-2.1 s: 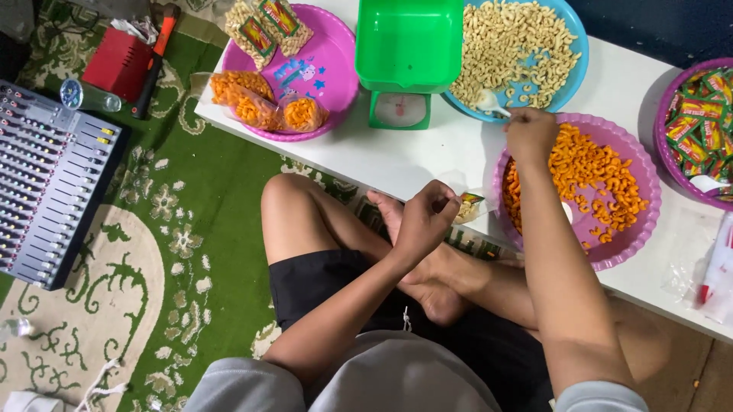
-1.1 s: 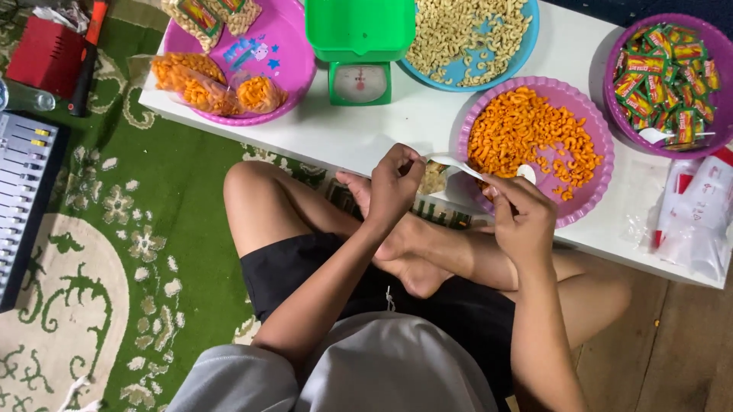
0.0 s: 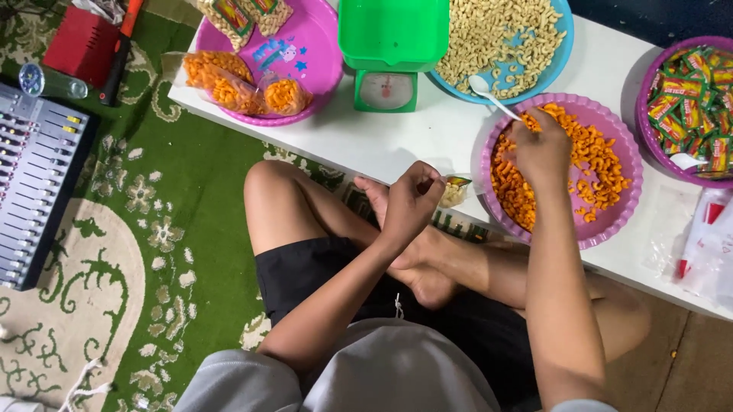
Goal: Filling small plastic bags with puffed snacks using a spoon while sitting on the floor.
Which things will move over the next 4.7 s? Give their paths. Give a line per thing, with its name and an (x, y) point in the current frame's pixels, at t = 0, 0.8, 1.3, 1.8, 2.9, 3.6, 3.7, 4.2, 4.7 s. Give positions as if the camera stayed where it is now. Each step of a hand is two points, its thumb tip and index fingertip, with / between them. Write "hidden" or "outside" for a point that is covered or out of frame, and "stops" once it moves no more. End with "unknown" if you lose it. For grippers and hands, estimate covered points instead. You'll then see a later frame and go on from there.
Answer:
white plastic spoon: (495, 101) (523, 95) stops
small clear bag of pale puffed snacks with a sachet: (454, 189) (477, 237) (473, 251) (469, 257) (470, 258) (473, 261) (471, 261) (468, 262) (464, 263)
left hand: (441, 179)/(440, 182) (468, 268)/(462, 216) (475, 258)/(469, 241) (469, 253)/(471, 251) (460, 240)/(462, 261) (471, 261)/(473, 241) (470, 263)/(472, 242) (462, 260)/(471, 246) (455, 239)/(457, 241)
right hand: (521, 125)/(530, 111) (505, 231)/(498, 226) (480, 257)/(490, 227) (480, 258)/(485, 228) (494, 250)/(488, 245) (463, 261)/(492, 232) (467, 259)/(494, 232) (467, 265)/(494, 232) (496, 253)/(503, 236)

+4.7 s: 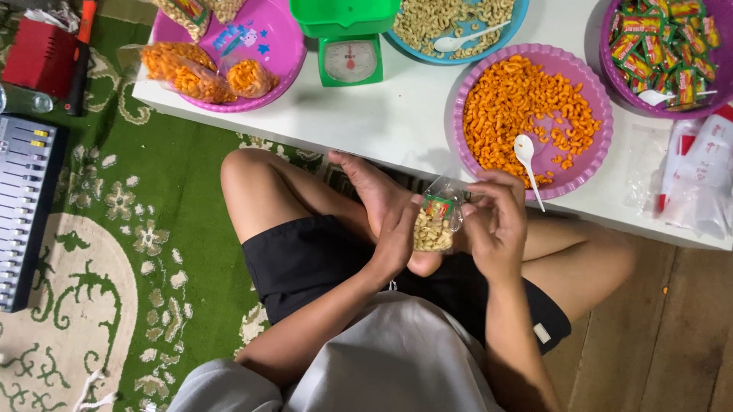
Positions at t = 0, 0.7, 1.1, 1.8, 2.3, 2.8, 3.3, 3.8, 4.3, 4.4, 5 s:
small clear bag of pale puffed snacks with a sachet: (436, 220) (436, 224) (439, 218) (438, 218) (434, 217) (439, 206) (443, 202) (443, 202) (445, 203) (444, 204) (440, 208)
left hand: (424, 197)/(430, 201) (420, 199)/(435, 207) (420, 211)/(434, 208) (429, 218)/(437, 207) (423, 215)/(434, 206) (449, 225)/(445, 191) (447, 226)/(440, 185) (439, 207)/(436, 180) (426, 197)/(440, 185) (425, 195)/(444, 186) (409, 194)/(438, 191)
right hand: (465, 205)/(469, 186) (465, 220)/(464, 221) (475, 220)/(481, 177) (443, 227)/(450, 188) (427, 235)/(439, 189) (450, 220)/(461, 194) (441, 223)/(457, 203) (444, 216)/(457, 208) (452, 211)/(455, 201) (452, 211)/(454, 197) (462, 206)/(481, 175)

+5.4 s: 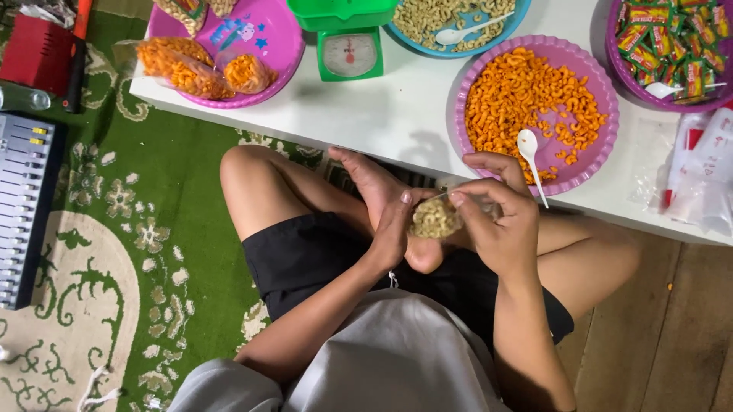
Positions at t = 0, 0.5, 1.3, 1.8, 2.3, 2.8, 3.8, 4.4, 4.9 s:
white plastic spoon: (471, 30) (471, 30) (471, 30) (471, 30) (471, 30) (471, 30) (460, 38) (474, 7) (460, 14)
small clear bag of pale puffed snacks with a sachet: (439, 215) (427, 158) (421, 154) (428, 148) (433, 134) (433, 139) (421, 119) stops
left hand: (408, 194)/(441, 194) (397, 154)/(407, 141) (413, 146)/(412, 141) (409, 149)/(406, 140) (408, 130)/(406, 126) (418, 140)/(411, 132) (408, 120)/(408, 113) stops
right hand: (449, 194)/(450, 192) (450, 143)/(448, 145) (432, 148)/(428, 141) (447, 131)/(444, 123) (457, 127)/(454, 122) (452, 129)/(450, 122) (468, 35)/(472, 33) (484, 21)/(483, 16) (465, 33)/(463, 23)

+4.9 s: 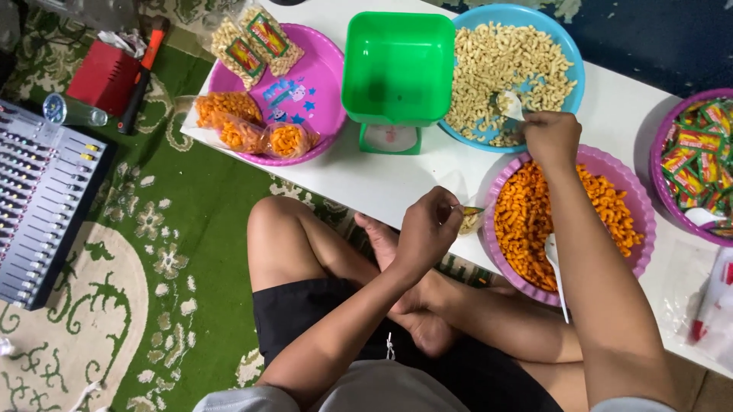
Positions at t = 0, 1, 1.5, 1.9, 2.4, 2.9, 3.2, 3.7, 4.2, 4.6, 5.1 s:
white plastic spoon: (520, 116) (507, 233) (509, 249) (503, 246) (553, 202) (538, 130) (502, 129) (514, 159) (503, 244) (542, 186) (500, 134)
small clear bag of pale puffed snacks with a sachet: (468, 216) (467, 233) (471, 233) (472, 234) (468, 231) (465, 227) (465, 225) (459, 225) (462, 230) (457, 223) (458, 224)
left hand: (457, 212)/(456, 209) (452, 218)/(451, 221) (452, 218)/(453, 222) (454, 221)/(454, 223) (453, 222)/(453, 223) (452, 222)/(453, 219) (453, 220)/(454, 218) (448, 219)/(449, 217) (447, 216)/(448, 217) (446, 220)/(445, 216) (447, 226)/(446, 220)
right hand: (521, 129)/(520, 119) (512, 246)/(502, 228) (511, 255)/(504, 240) (512, 255)/(504, 239) (565, 220)/(546, 212) (544, 141)/(542, 140) (514, 136)/(506, 130) (532, 170)/(518, 162) (518, 255)/(509, 241) (555, 202)/(546, 200) (512, 130)/(520, 140)

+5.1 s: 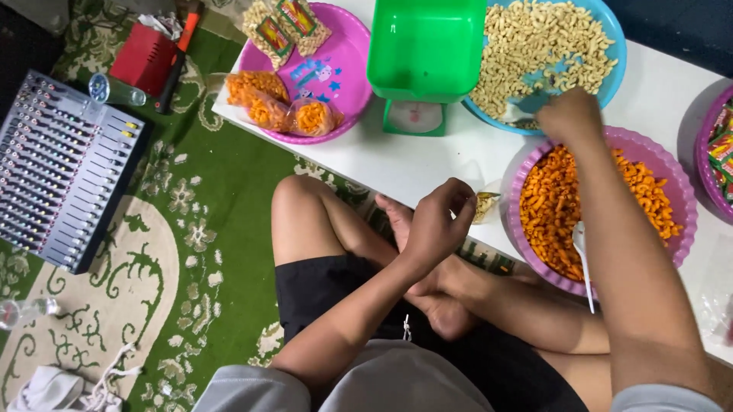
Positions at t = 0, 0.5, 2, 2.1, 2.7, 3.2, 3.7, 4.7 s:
white plastic spoon: (529, 116) (536, 117) (570, 172) (582, 149) (534, 122) (547, 116) (550, 190) (575, 160)
right hand: (541, 113)/(550, 123) (547, 120)/(546, 116) (583, 187)/(568, 186) (598, 161)/(593, 145) (548, 124)/(550, 126) (562, 121)/(557, 120) (580, 211)/(565, 193) (590, 175)/(585, 158)

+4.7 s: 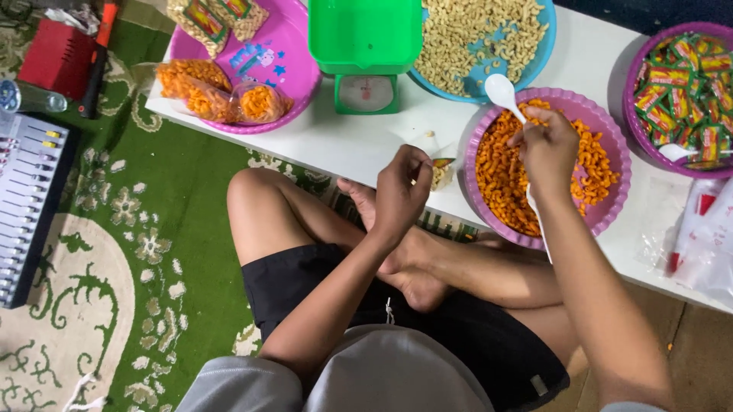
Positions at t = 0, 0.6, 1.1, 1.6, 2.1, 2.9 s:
white plastic spoon: (517, 111) (504, 87) stops
small clear bag of pale puffed snacks with a sachet: (441, 172) (446, 166) (463, 211) (475, 233) (462, 245) (467, 246)
left hand: (428, 165)/(427, 164) (434, 168)/(435, 169) (443, 225)/(442, 184) (467, 236)/(470, 222) (451, 225)/(458, 227) (469, 241)/(470, 239)
right hand: (531, 125)/(526, 110) (462, 183)/(461, 138) (495, 199)/(485, 199) (507, 210)/(506, 216) (484, 229)/(473, 237) (476, 236)/(482, 242)

